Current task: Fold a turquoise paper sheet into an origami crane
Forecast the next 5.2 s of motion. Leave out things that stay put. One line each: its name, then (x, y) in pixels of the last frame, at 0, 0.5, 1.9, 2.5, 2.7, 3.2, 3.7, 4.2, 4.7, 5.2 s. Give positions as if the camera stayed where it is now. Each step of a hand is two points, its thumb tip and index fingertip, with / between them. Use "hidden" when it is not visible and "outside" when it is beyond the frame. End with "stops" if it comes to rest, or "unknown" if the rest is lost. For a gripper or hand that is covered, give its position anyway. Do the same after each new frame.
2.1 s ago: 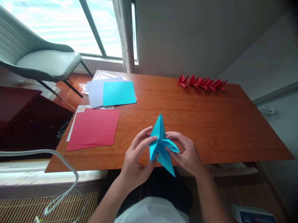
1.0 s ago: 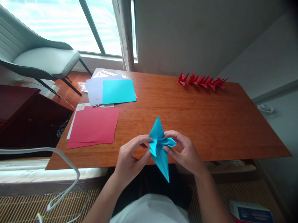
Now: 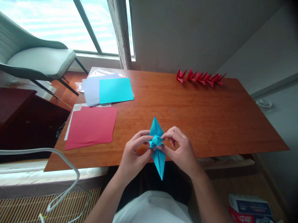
folded turquoise origami paper: (157, 144) (155, 150) (156, 156) (157, 157) (155, 151) (157, 146) (154, 144) (156, 142) (157, 141) (153, 139)
left hand: (156, 147)/(158, 143) (160, 151)/(159, 151) (161, 149)/(160, 150) (162, 152)/(160, 149) (159, 144)/(158, 142) (156, 140)/(154, 142) (155, 139)/(154, 140) (159, 147)/(157, 139) (158, 149)/(155, 134) (153, 154)/(145, 126)
right hand: (157, 145)/(160, 142) (164, 144)/(157, 140) (167, 148)/(162, 149) (162, 140)/(155, 141) (161, 143)/(153, 130) (163, 164)/(159, 136) (162, 151)/(160, 129) (161, 142)/(159, 134) (164, 141)/(164, 132) (162, 140)/(164, 130)

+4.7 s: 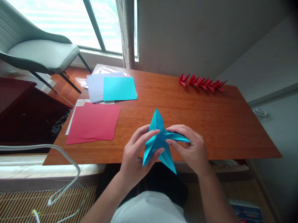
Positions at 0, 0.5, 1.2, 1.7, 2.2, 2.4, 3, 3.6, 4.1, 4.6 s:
folded turquoise origami paper: (161, 140) (157, 138) (163, 137) (160, 138) (157, 133) (159, 131) (158, 130) (160, 127) (162, 128) (163, 129)
left hand: (161, 149)/(159, 133) (157, 153)/(150, 125) (156, 149)/(155, 136) (153, 152)/(156, 139) (152, 143)/(146, 125) (141, 137)/(144, 124) (164, 138)/(162, 141) (161, 136)/(160, 137) (165, 138)/(162, 139) (164, 139)/(161, 141)
right hand: (167, 140)/(167, 132) (165, 140)/(167, 130) (166, 140)/(166, 133) (167, 140)/(167, 133) (166, 133)/(167, 127) (167, 131)/(168, 126) (163, 133)/(166, 129) (166, 133)/(166, 134) (170, 128)/(174, 138) (170, 128)/(169, 133)

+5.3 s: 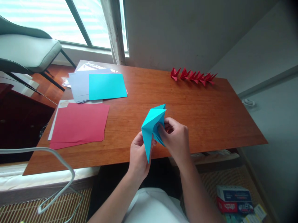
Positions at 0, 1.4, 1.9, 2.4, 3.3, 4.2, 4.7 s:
folded turquoise origami paper: (153, 125) (151, 125) (154, 124) (150, 123) (151, 124) (139, 121) (140, 125)
left hand: (154, 137)/(151, 139) (153, 136)/(150, 137) (153, 136)/(151, 139) (152, 135)/(150, 138) (152, 135)/(150, 137) (148, 132)/(146, 134) (153, 133)/(153, 131)
right hand: (159, 125)/(159, 130) (158, 123)/(159, 131) (157, 122)/(157, 114) (158, 121)/(157, 118) (166, 121)/(159, 109) (161, 127)/(162, 115) (154, 133)/(154, 120)

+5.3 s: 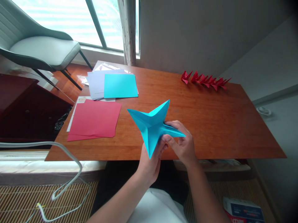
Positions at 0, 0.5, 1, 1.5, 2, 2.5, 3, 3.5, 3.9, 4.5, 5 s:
folded turquoise origami paper: (152, 126) (157, 127) (163, 132) (163, 135) (162, 138) (160, 135) (161, 137) (161, 140) (160, 139) (157, 139) (158, 136)
left hand: (165, 137)/(164, 136) (169, 143)/(167, 137) (159, 141)/(158, 122) (160, 140)/(161, 134) (155, 136)/(155, 136) (155, 136)/(155, 136) (158, 147)/(154, 125) (159, 156)/(157, 132) (155, 143)/(152, 131) (153, 138)/(152, 137) (160, 145)/(155, 131)
right hand: (164, 136)/(164, 125) (169, 133)/(168, 126) (170, 132)/(173, 135) (168, 132)/(168, 131) (165, 150)/(163, 130) (166, 137)/(166, 133) (166, 134)/(166, 129) (168, 134)/(168, 128) (166, 137)/(171, 134) (167, 141)/(161, 141) (161, 142)/(163, 132)

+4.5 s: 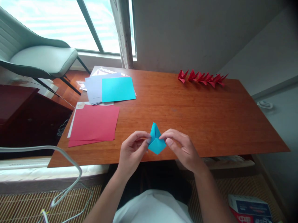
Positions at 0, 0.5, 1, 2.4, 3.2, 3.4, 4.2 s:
folded turquoise origami paper: (156, 140) (157, 137) (160, 139) (158, 135) (161, 135) (161, 134) (157, 133)
left hand: (152, 139)/(151, 138) (159, 146)/(154, 132) (162, 147)/(160, 144) (159, 143)/(160, 143) (152, 140)/(157, 139) (151, 141)/(156, 137) (152, 138)/(156, 134)
right hand: (165, 141)/(160, 142) (160, 143)/(162, 132) (163, 142)/(163, 142) (162, 142)/(161, 141) (179, 134)/(176, 133) (174, 134)/(171, 132) (171, 132)/(169, 128)

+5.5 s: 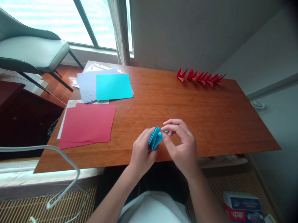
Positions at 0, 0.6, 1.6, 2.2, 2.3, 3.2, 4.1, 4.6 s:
folded turquoise origami paper: (156, 138) (155, 138) (157, 139) (158, 138) (158, 138) (157, 145) (159, 147) (159, 147)
left hand: (154, 144)/(162, 133) (154, 144)/(161, 133) (155, 142)/(161, 131) (152, 143)/(160, 131) (152, 143)/(160, 131) (154, 153)/(165, 148) (156, 154)/(165, 150) (157, 157)/(165, 149)
right hand: (165, 133)/(160, 132) (164, 133)/(162, 133) (165, 136)/(162, 134) (165, 133)/(163, 135) (165, 132)/(163, 135) (166, 137)/(165, 140) (171, 144)/(167, 146) (169, 149)/(167, 147)

